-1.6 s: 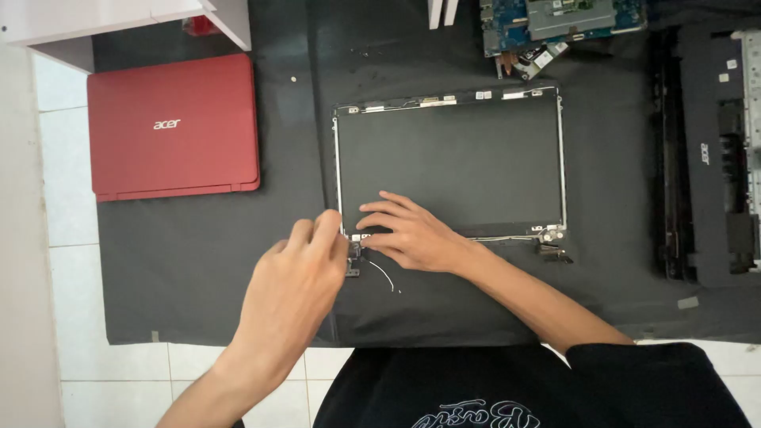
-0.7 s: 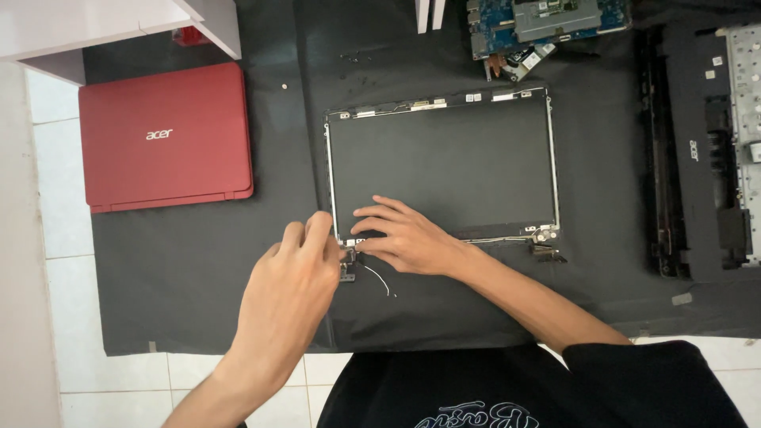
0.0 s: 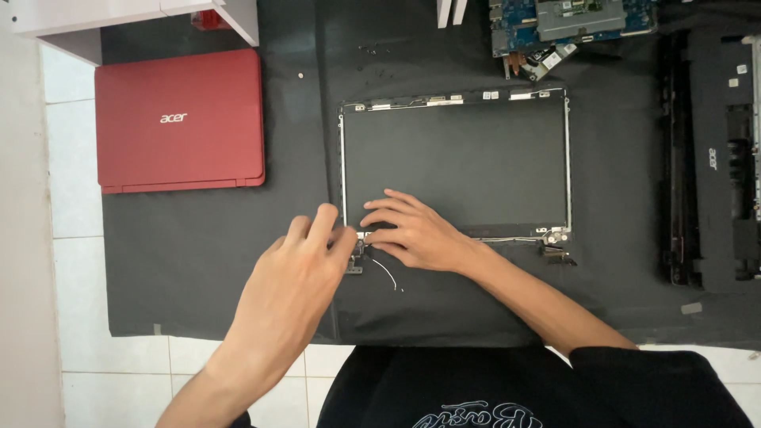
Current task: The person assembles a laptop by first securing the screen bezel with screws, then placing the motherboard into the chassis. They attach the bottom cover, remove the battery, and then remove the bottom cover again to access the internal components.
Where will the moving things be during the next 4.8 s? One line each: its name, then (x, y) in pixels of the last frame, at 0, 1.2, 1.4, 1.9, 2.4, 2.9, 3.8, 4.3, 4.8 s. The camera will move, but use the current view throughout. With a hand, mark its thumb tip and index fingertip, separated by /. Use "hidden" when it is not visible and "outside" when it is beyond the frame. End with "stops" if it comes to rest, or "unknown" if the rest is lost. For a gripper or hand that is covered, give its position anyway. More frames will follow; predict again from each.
black-handled screwdriver: hidden (201, 136) (196, 131) (186, 128) stops
laptop screen assembly with hinges: (455, 166) (455, 166) (455, 166) (455, 166) (455, 166) (455, 166) (455, 166) (455, 166) (447, 181)
left hand: (313, 272)/(328, 245) (183, 133)/(171, 136) (171, 129)/(163, 136) (157, 126)/(148, 139) (161, 127)/(149, 128) stops
right hand: (377, 251)/(371, 243) (343, 81)/(334, 57) (303, 94)/(293, 74) (321, 71)/(310, 65) (346, 48)/(345, 19) (371, 68)/(367, 61) (398, 48)/(393, 37) (398, 68)/(388, 59) (430, 122)/(436, 102)

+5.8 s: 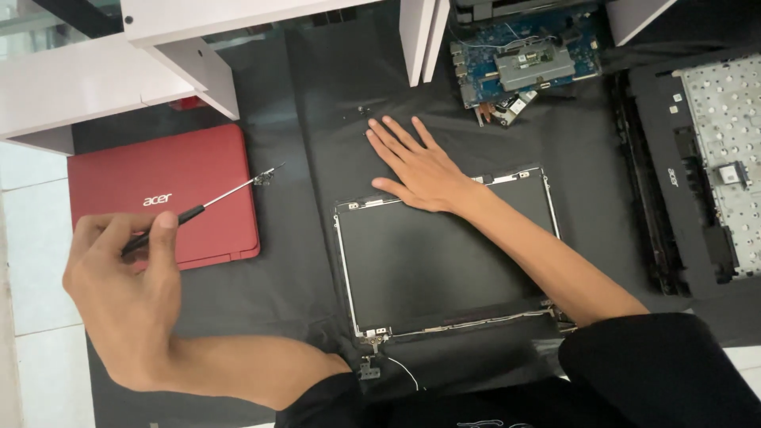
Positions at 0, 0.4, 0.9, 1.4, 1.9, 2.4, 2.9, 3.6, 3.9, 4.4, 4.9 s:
black-handled screwdriver: (199, 209) (195, 210) (195, 212) (193, 209) (195, 213) (190, 214) (191, 215) (191, 221) (196, 216) (209, 214) (242, 212)
laptop screen assembly with hinges: (449, 256) (449, 256) (449, 256) (449, 256) (449, 256) (449, 256) (449, 256) (449, 256) (455, 250) (448, 225) (440, 210)
left hand: (172, 213)/(154, 218) (171, 212)/(152, 224) (170, 216)/(156, 231) (171, 209)/(149, 221) (172, 217)/(153, 226) (165, 216)/(146, 228) (165, 219)/(152, 232) (166, 223)/(147, 232) (173, 218)/(152, 229) (188, 215)/(163, 223) (218, 210)/(202, 213)
right hand: (375, 184)/(370, 132) (352, 162)/(349, 111) (332, 141)/(329, 89) (372, 145)/(378, 94) (328, 112)/(336, 68) (348, 133)/(365, 68) (330, 110)/(341, 55) (347, 131)/(342, 77) (431, 321)/(392, 254) (421, 302)/(390, 248) (422, 291)/(382, 240)

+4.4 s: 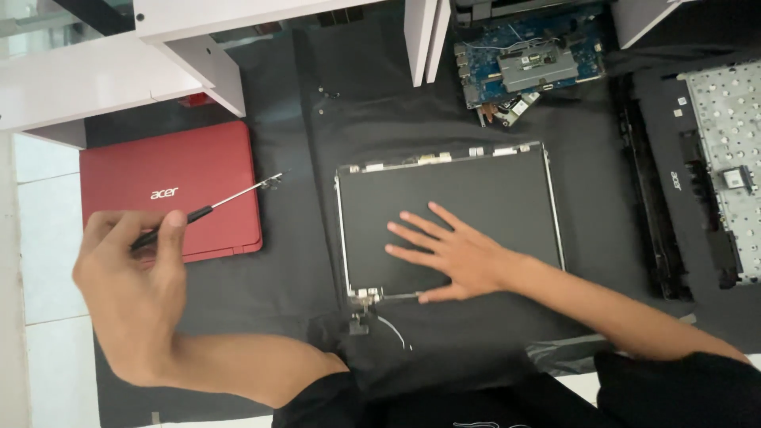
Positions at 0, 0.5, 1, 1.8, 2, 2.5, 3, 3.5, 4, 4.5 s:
black-handled screwdriver: (206, 210) (238, 208) (285, 248) (320, 285) (320, 284) (343, 282) (353, 281) hidden hidden hidden
laptop screen assembly with hinges: (448, 224) (440, 208) (445, 195) stops
left hand: (184, 211)/(159, 218) (214, 206)/(198, 209) (272, 245)/(259, 245) (314, 282)/(300, 284) (311, 280)/(302, 282) (311, 295)/(320, 280) (319, 293)/(327, 277) (337, 287)/(337, 280) (318, 300)/(320, 298) (317, 310)/(331, 283)
right hand: (420, 301)/(389, 246) (420, 290)/(380, 238) (388, 288)/(360, 252) (379, 299)/(370, 281) (376, 291)/(369, 280) (376, 290)/(370, 279) (372, 314)/(368, 282) stops

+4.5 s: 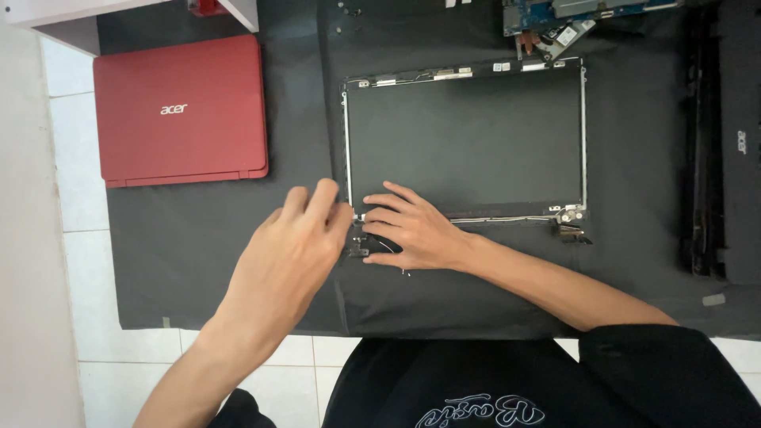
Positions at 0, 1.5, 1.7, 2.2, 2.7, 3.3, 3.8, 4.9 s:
black-handled screwdriver: hidden (340, 217) (328, 198) (268, 124) (231, 115) (275, 79) (490, 108) (604, 173)
left hand: (309, 247)/(324, 220) (301, 229)/(306, 218) (316, 206)/(302, 200) (254, 128)/(235, 123) (210, 122)/(195, 120) (249, 98)/(225, 86) (473, 107)/(465, 87) (613, 180)/(595, 164)
right hand: (371, 262)/(368, 230) (374, 260)/(370, 229) (376, 220)/(369, 181) (388, 94)/(383, 81) (337, 37)/(331, 12) (608, 102)/(611, 73) (605, 164)/(602, 109) (575, 258)/(578, 246)

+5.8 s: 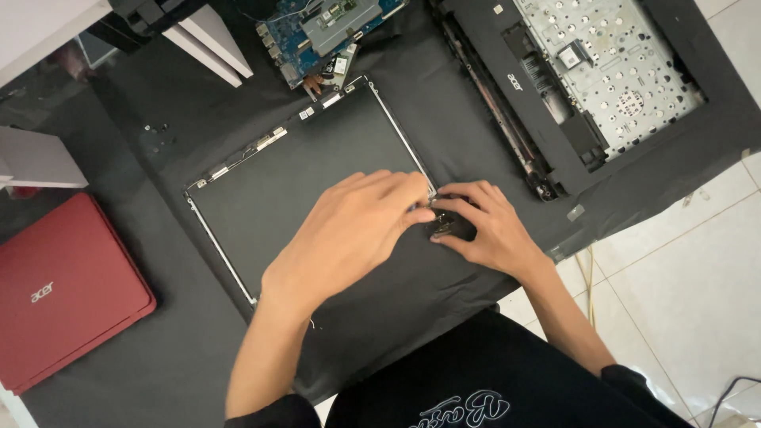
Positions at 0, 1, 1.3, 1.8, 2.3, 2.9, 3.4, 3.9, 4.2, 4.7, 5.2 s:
black-handled screwdriver: hidden hidden hidden hidden hidden hidden (196, 315) (201, 309) (195, 304) (160, 296) (140, 289)
small silver screw: hidden hidden hidden hidden hidden hidden (247, 216) (221, 218) (245, 210) (220, 189) (195, 167)
left hand: (429, 216)/(415, 202) (430, 215)/(428, 210) (437, 210)/(436, 204) (437, 220)/(434, 217) (435, 203)/(436, 200) (333, 231)/(327, 231) (174, 336)/(193, 330) (184, 333)/(213, 328) (171, 328)/(189, 320) (138, 320)/(151, 319) (130, 310)/(145, 313)
right hand: (439, 241)/(438, 207) (450, 228)/(446, 210) (443, 230)/(445, 198) (443, 248)/(439, 201) (442, 229)/(440, 191) (423, 208)/(415, 189) (413, 193)/(408, 163) (404, 194)/(399, 168) (282, 237)/(252, 200) (189, 221)/(180, 221) (162, 165)/(155, 161)

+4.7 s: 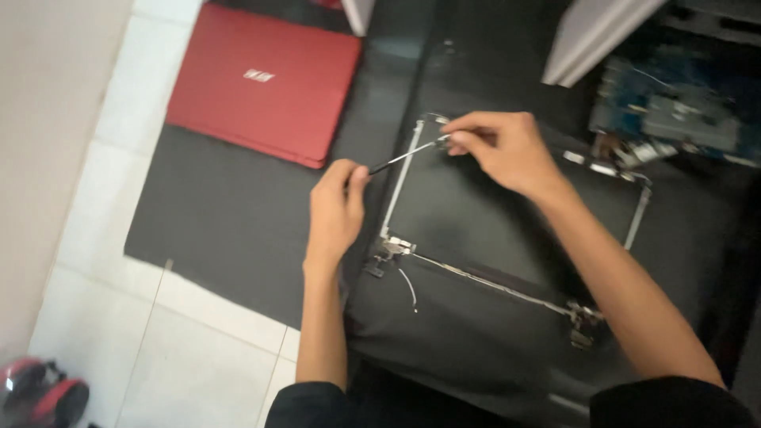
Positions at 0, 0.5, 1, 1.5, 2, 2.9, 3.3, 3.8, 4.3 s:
black-handled screwdriver: (385, 165) (376, 146) (397, 145) (519, 195) (649, 301) hidden hidden hidden hidden
small silver screw: (463, 126) (466, 94) (469, 60) stops
left hand: (360, 167)/(360, 173) (358, 154)/(356, 163) (377, 153)/(373, 156) (498, 187)/(492, 182) (638, 293)/(620, 283) (666, 326)/(692, 327) (665, 350)/(673, 349) (693, 352)/(701, 344) (686, 338)/(692, 331)
right hand: (455, 136)/(445, 128) (474, 77)/(474, 69) (509, 93)/(504, 70) (637, 246)/(646, 216) (630, 324)/(641, 304) (623, 324)/(634, 312) (624, 332)/(637, 314) stops

